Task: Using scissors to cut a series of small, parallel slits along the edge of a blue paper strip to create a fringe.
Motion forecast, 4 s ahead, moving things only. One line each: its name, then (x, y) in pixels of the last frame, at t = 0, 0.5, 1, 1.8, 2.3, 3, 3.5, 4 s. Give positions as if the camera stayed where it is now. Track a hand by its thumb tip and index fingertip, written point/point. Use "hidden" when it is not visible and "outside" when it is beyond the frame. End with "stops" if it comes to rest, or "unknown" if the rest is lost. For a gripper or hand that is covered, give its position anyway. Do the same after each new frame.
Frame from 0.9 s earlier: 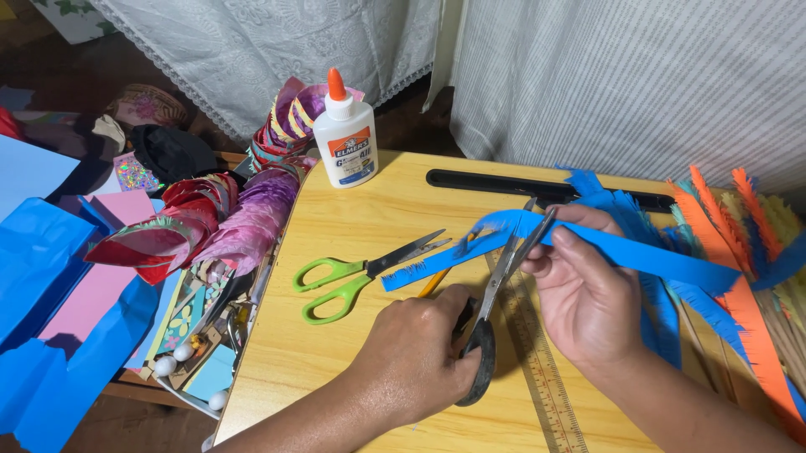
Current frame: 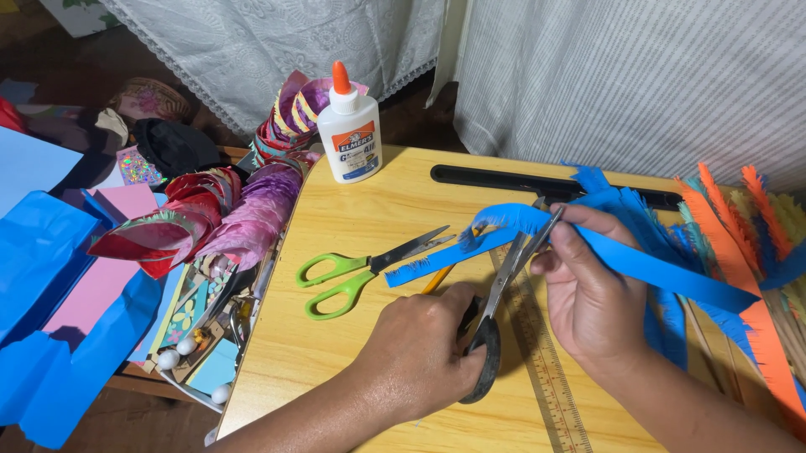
black-handled scissors: (497, 289) (497, 286) (493, 282) (489, 283) stops
blue paper strip: (582, 235) (571, 241) (562, 240) stops
left hand: (475, 343)/(468, 327) (476, 342)/(464, 330) (472, 336)/(467, 320) (469, 336)/(460, 323) (467, 337)/(457, 326) (462, 329)/(454, 315) (462, 330)/(451, 324) (456, 323)/(452, 315)
right hand: (561, 232)/(564, 214) (548, 240)/(552, 226) (536, 243)/(547, 224) (534, 242)/(545, 224) stops

